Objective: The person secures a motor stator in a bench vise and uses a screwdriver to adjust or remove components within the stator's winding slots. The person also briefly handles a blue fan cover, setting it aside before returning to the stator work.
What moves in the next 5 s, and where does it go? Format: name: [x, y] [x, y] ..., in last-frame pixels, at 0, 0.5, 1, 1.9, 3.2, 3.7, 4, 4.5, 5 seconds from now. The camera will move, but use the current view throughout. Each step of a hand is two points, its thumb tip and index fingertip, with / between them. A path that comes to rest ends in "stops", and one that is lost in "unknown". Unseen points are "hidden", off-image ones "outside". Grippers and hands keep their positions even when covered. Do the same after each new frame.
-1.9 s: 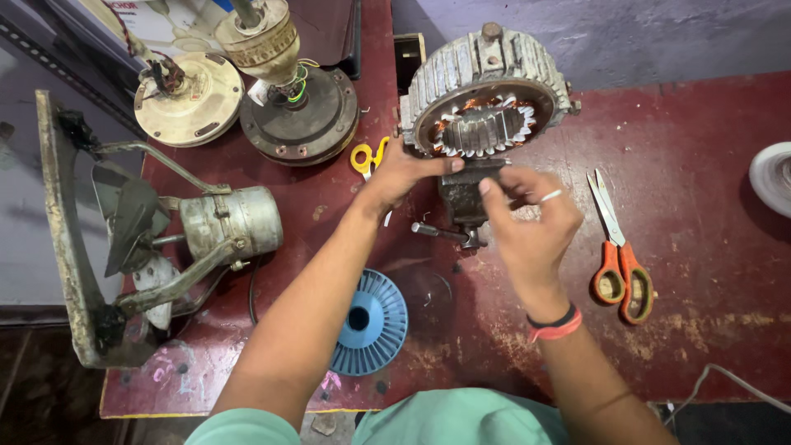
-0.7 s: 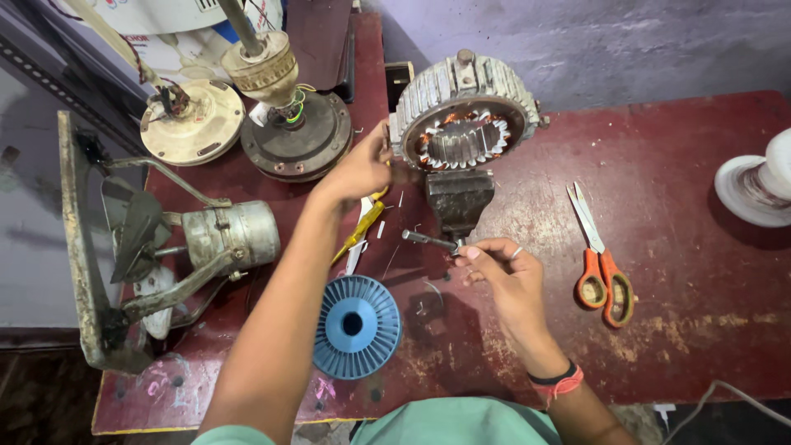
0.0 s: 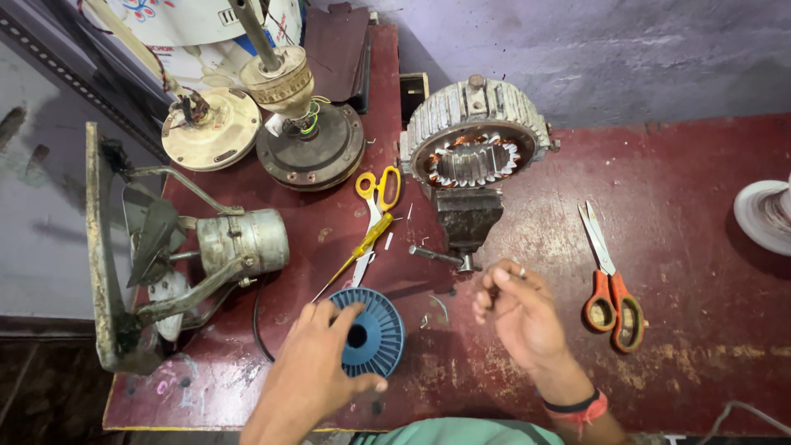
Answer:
blue plastic wire spool: [367, 331] [365, 331] [436, 326] [280, 268] [314, 251] [231, 275] [236, 289] [294, 322] [321, 329]
thin winding wire: hidden hidden hidden [611, 283] [501, 278] [701, 315] [685, 314] hidden hidden
left hand: [384, 388]/[362, 299] [383, 380]/[378, 297] [381, 339]/[410, 243] [205, 265]/[232, 208] [238, 254]/[258, 190] [170, 291]/[167, 233] [174, 299]/[181, 241] [307, 340]/[279, 283] [363, 366]/[336, 295]
right hand: [502, 278]/[494, 286] [506, 301]/[530, 262] [555, 330]/[443, 267] [632, 281]/[624, 293] [528, 288]/[515, 282] [706, 313]/[717, 338] [694, 321]/[698, 331] [611, 377]/[625, 362] [521, 238]/[545, 197]

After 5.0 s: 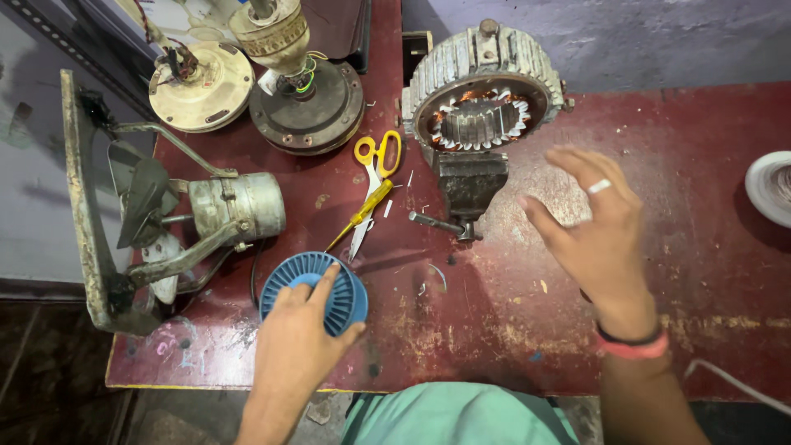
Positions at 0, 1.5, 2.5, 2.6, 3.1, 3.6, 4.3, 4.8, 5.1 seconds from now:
blue plastic wire spool: [318, 292] [348, 306] stops
thin winding wire: hidden [479, 148] [487, 135] [488, 145] [493, 155] [483, 148] [483, 164] [490, 150] [490, 154]
left hand: [361, 328]/[333, 259] [464, 163]/[464, 143] [475, 162]/[478, 136] [476, 158]/[479, 133] [473, 157]/[471, 136] [475, 153]/[474, 121] [453, 162]/[460, 137] [391, 37]/[436, 69] [422, 50]/[460, 73]
right hand: [523, 199]/[550, 155] [499, 152]/[504, 142] [498, 134]/[493, 131] [505, 153]/[512, 137] [505, 155]/[506, 166] [493, 171]/[508, 160] [495, 174]/[500, 167] [495, 156]/[501, 147] [495, 160]/[501, 152]

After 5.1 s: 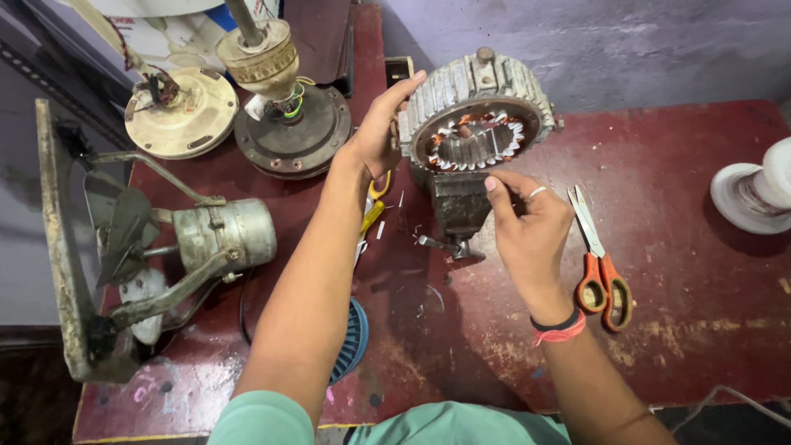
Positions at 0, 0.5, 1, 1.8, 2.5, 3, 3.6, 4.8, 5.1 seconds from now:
thin winding wire: [487, 174] [497, 174] [507, 186] [510, 193] [482, 164] [486, 169] hidden [514, 195] [517, 208]
left hand: [416, 75]/[452, 97] [420, 81]/[453, 89] [420, 82]/[457, 95] [415, 88]/[449, 92] [412, 82]/[452, 94] [415, 82]/[453, 94] [407, 87]/[438, 96] [516, 194]/[514, 207] [519, 209]/[513, 222]
right hand: [492, 179]/[497, 172] [502, 182]/[505, 173] [513, 193]/[517, 186] [515, 200]/[517, 193] [485, 166]/[532, 148] [489, 170]/[536, 148] [488, 172]/[506, 103] [510, 164]/[502, 123] [488, 175]/[496, 130]

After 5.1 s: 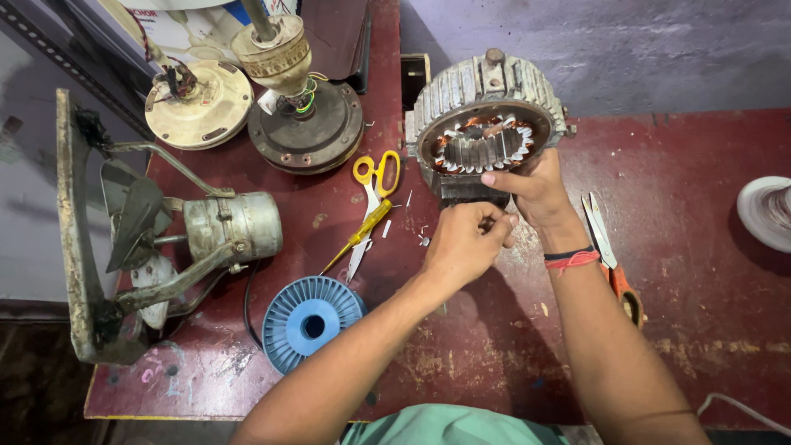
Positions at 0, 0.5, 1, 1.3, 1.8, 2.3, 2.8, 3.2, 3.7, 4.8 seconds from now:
thin winding wire: [514, 215] [510, 235] [477, 179] [476, 181] [476, 179] [477, 181] [477, 181] [479, 180] [495, 185] [487, 175]
left hand: [516, 215]/[510, 228] [518, 243]/[508, 249] [470, 192]/[473, 174] [472, 192]/[469, 181] [472, 189]/[467, 175] [471, 188]/[470, 174] [471, 188]/[469, 175] [471, 188]/[470, 175] [487, 201]/[492, 181] [489, 196]/[474, 181]
right hand: [485, 180]/[496, 134] [480, 180]/[489, 133] [485, 183]/[490, 134] [486, 183]/[492, 135] [482, 178]/[488, 139] [484, 183]/[487, 138] [486, 182]/[486, 141] [487, 182]/[486, 141] [505, 249]/[534, 185] [498, 172]/[497, 161]

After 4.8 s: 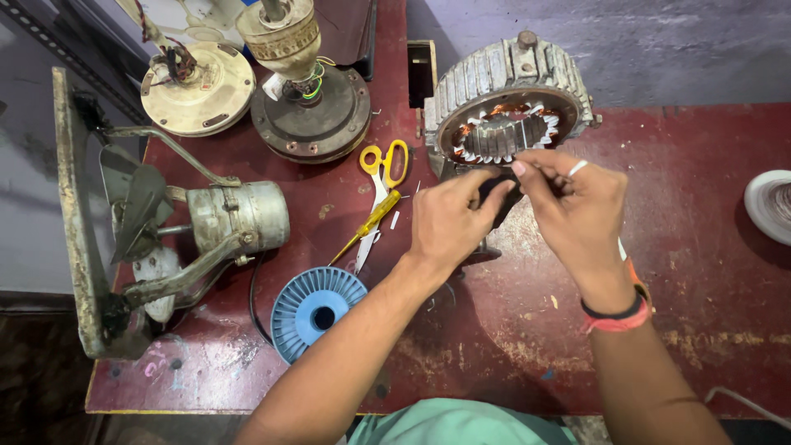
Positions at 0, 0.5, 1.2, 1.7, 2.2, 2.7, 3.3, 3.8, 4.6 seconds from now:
thin winding wire: [510, 166] [503, 149] [500, 159] [516, 173] [517, 158] [515, 154] [515, 167] [526, 169] [530, 193]
left hand: [511, 188]/[495, 172] [496, 180]/[497, 151] [493, 175]/[496, 146] [500, 179]/[494, 138] [435, 175]/[437, 169] [449, 64]/[476, 86] [441, 76]/[466, 86] [445, 65]/[476, 84] [442, 67]/[482, 75]
right hand: [523, 163]/[522, 151] [510, 141]/[515, 128] [517, 180]/[534, 159] [526, 182]/[532, 172] [519, 165]/[524, 157] [518, 161]/[521, 153] [517, 175]/[526, 166] [528, 177]/[534, 172] [532, 201]/[539, 203]

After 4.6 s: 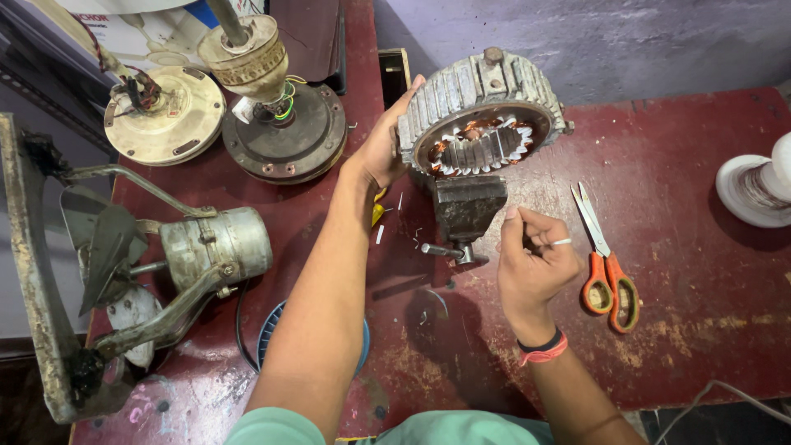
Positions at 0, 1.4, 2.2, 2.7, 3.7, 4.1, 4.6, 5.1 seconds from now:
thin winding wire: [510, 204] hidden [515, 179] [512, 189] [504, 269] [503, 275] [494, 263] hidden
left hand: [411, 84]/[452, 88] [365, 78]/[381, 81] [516, 176]/[503, 180] [519, 190]/[513, 198] [514, 284]/[505, 292] [511, 296]/[504, 302] [502, 283]/[495, 280] [384, 75]/[440, 83]
right hand: [513, 212]/[520, 214] [496, 193]/[487, 138] [557, 149]/[509, 126] [504, 176]/[496, 132] [483, 185]/[485, 137] [480, 185]/[483, 140] [479, 187]/[478, 145] [479, 182]/[482, 134]

